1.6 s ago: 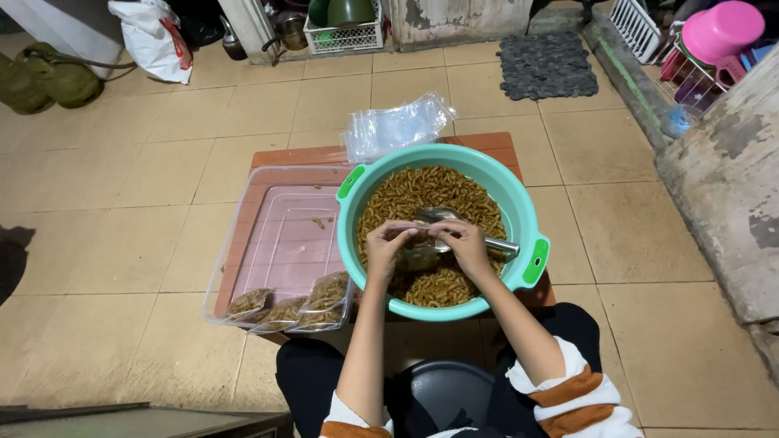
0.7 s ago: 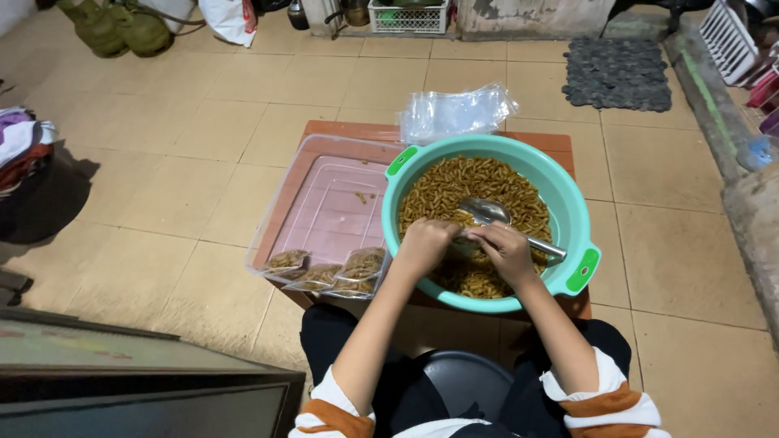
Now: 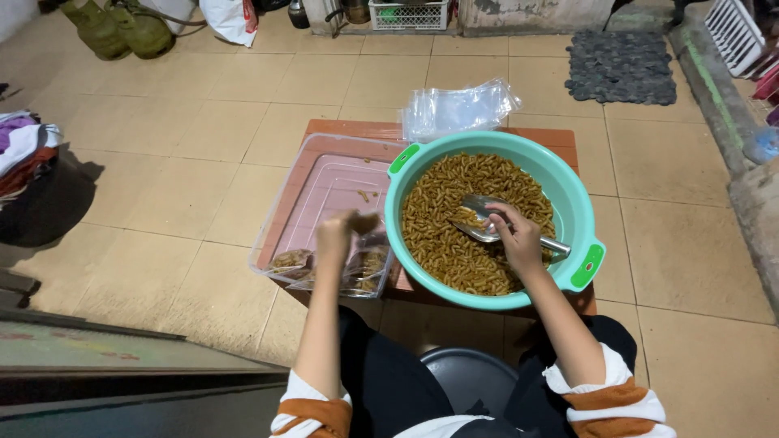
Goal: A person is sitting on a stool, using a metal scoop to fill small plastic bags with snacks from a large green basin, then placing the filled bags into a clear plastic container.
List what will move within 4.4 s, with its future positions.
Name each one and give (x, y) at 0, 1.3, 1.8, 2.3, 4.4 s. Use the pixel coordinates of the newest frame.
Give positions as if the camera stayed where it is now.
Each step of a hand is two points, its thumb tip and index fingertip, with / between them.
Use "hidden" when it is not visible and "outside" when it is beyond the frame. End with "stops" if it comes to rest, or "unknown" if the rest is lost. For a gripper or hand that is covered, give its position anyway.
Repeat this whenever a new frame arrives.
small clear plastic snack bag: (364, 227) (371, 244) stops
left hand: (356, 222)/(366, 218) (362, 260)/(368, 260) (539, 401)/(555, 340) unknown
right hand: (493, 212)/(486, 207) (485, 217)/(479, 217) (501, 209)/(498, 206) (506, 178)/(504, 174) (503, 112)/(507, 116)

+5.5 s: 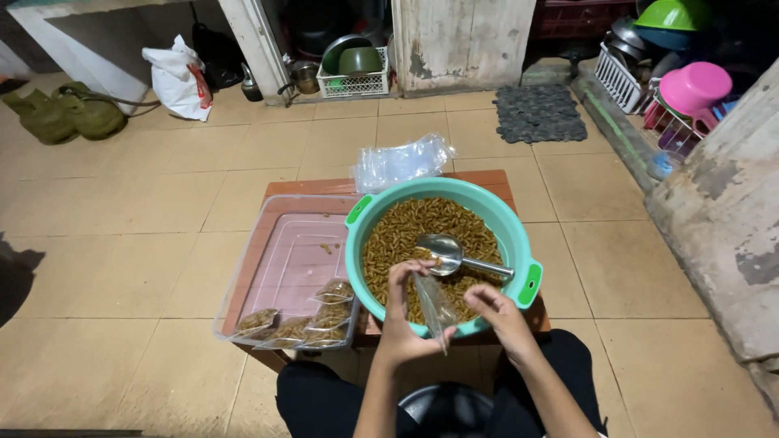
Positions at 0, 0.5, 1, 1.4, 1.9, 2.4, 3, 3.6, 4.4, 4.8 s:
small clear plastic snack bag: (432, 307) (434, 319) (420, 329) (418, 328) (413, 328) (429, 318) (405, 268) (401, 260) (414, 262) (406, 259)
metal scoop: (449, 255) (449, 255) (449, 255) (449, 255) (449, 255) (449, 255) (445, 254) (459, 237) (451, 241) (461, 227)
left hand: (455, 326)/(422, 269) (459, 328)/(455, 310) (399, 348)/(411, 278) (416, 327)/(407, 291) (406, 322)/(392, 293) (452, 347)/(459, 288) (430, 274)/(403, 252) (424, 264)/(396, 243) (434, 272)/(409, 243) (427, 266)/(403, 242)
right hand: (469, 299)/(466, 300) (448, 331)/(441, 311) (447, 342)/(436, 332) (452, 327)/(443, 310) (434, 335)/(438, 307) (454, 323)/(441, 318) (449, 272)/(462, 248) (476, 260)/(493, 264) (496, 246)/(509, 238) (497, 243)/(520, 239)

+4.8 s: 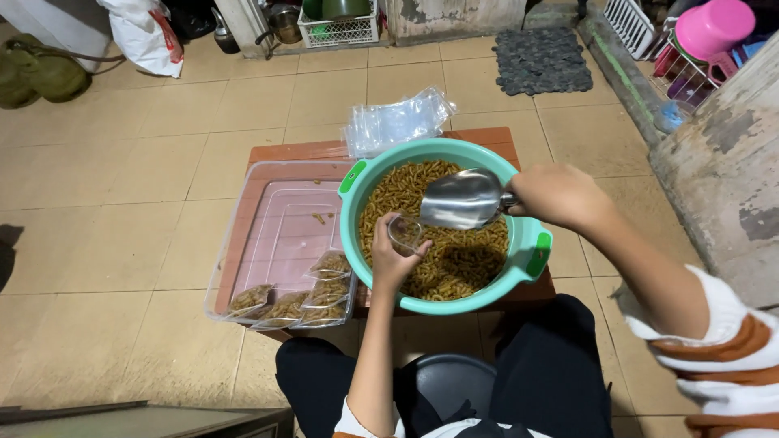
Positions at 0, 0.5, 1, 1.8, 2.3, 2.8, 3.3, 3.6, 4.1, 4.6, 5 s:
metal scoop: (466, 200) (451, 231) (462, 218) (457, 216) (455, 202) (451, 227) (461, 223) (479, 221) (472, 216) (455, 220) (463, 206)
right hand: (507, 217)/(531, 212) (469, 249)/(480, 246) (485, 240)/(494, 242) (505, 220)/(522, 226) (513, 205)/(518, 214) (474, 242)/(483, 239) (485, 246)/(495, 242) (506, 245)/(514, 239) (498, 241)/(513, 244) (506, 228)/(523, 226) (514, 224)/(535, 228)

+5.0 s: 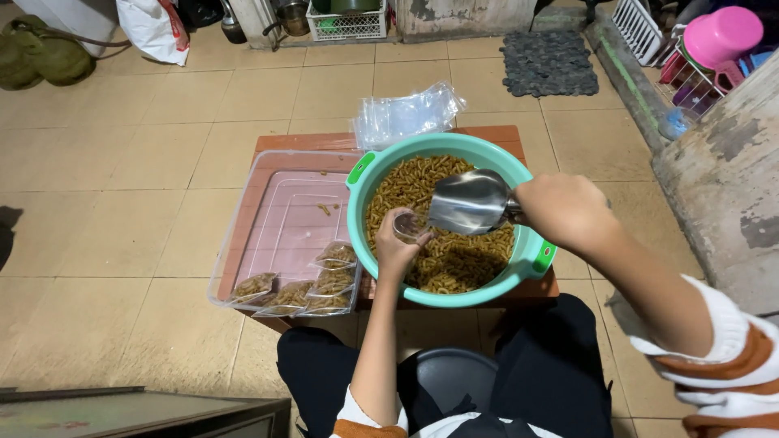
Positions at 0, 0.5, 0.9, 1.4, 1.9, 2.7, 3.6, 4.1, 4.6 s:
metal scoop: (473, 202) (453, 235) (462, 229) (485, 214) (456, 210) (456, 236) (484, 208) (459, 208) (465, 191)
left hand: (429, 234)/(412, 215) (433, 231)/(416, 223) (427, 227)/(398, 200) (425, 226)/(401, 198) (428, 237)/(413, 201) stops
right hand: (524, 222)/(545, 226) (473, 254)/(482, 252) (480, 253)/(492, 253) (507, 242)/(527, 247) (500, 222)/(520, 225) (474, 255)/(488, 251) (502, 238)/(523, 243) (499, 225)/(527, 227) (508, 212)/(533, 213)

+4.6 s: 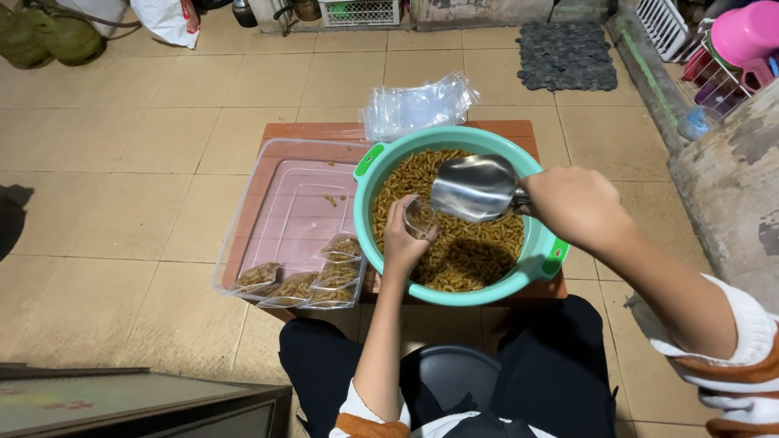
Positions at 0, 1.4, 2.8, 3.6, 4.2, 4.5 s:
metal scoop: (478, 189) (485, 206) (467, 220) (488, 199) (462, 205) (474, 198)
right hand: (522, 213)/(549, 214) (512, 233)/(532, 236) (495, 235)/(496, 236) (514, 229)/(531, 230) (523, 219)/(531, 229) (524, 218)/(544, 223)

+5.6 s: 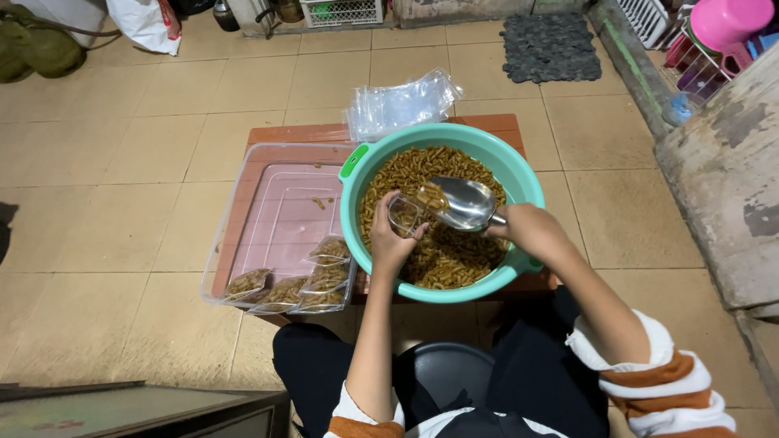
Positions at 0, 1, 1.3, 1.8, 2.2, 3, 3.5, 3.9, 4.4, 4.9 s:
small clear plastic snack bag: (405, 215) (404, 215) (400, 214) (400, 214) (399, 214) (400, 218) (407, 212) (407, 229) (436, 239) (438, 244)
metal scoop: (466, 204) (455, 188) (477, 225) (462, 214) (467, 196) (430, 191) (449, 213) (441, 213) (439, 204) (439, 204)
left hand: (423, 223)/(396, 190) (417, 226)/(397, 191) (419, 221)/(392, 191) (417, 221)/(390, 191) (413, 222)/(390, 190) (414, 222)/(394, 190) (417, 213)/(405, 196) (403, 211)/(398, 198) (433, 216)/(427, 204) (436, 216)/(434, 213)
right hand: (481, 232)/(499, 231) (512, 207)/(522, 213) (511, 236)/(516, 238) (478, 241)/(494, 239) (486, 226)/(507, 229) (483, 199)/(488, 205) (467, 237)/(476, 233) (450, 230)/(465, 213) (432, 220)/(435, 206) (436, 218)/(439, 212)

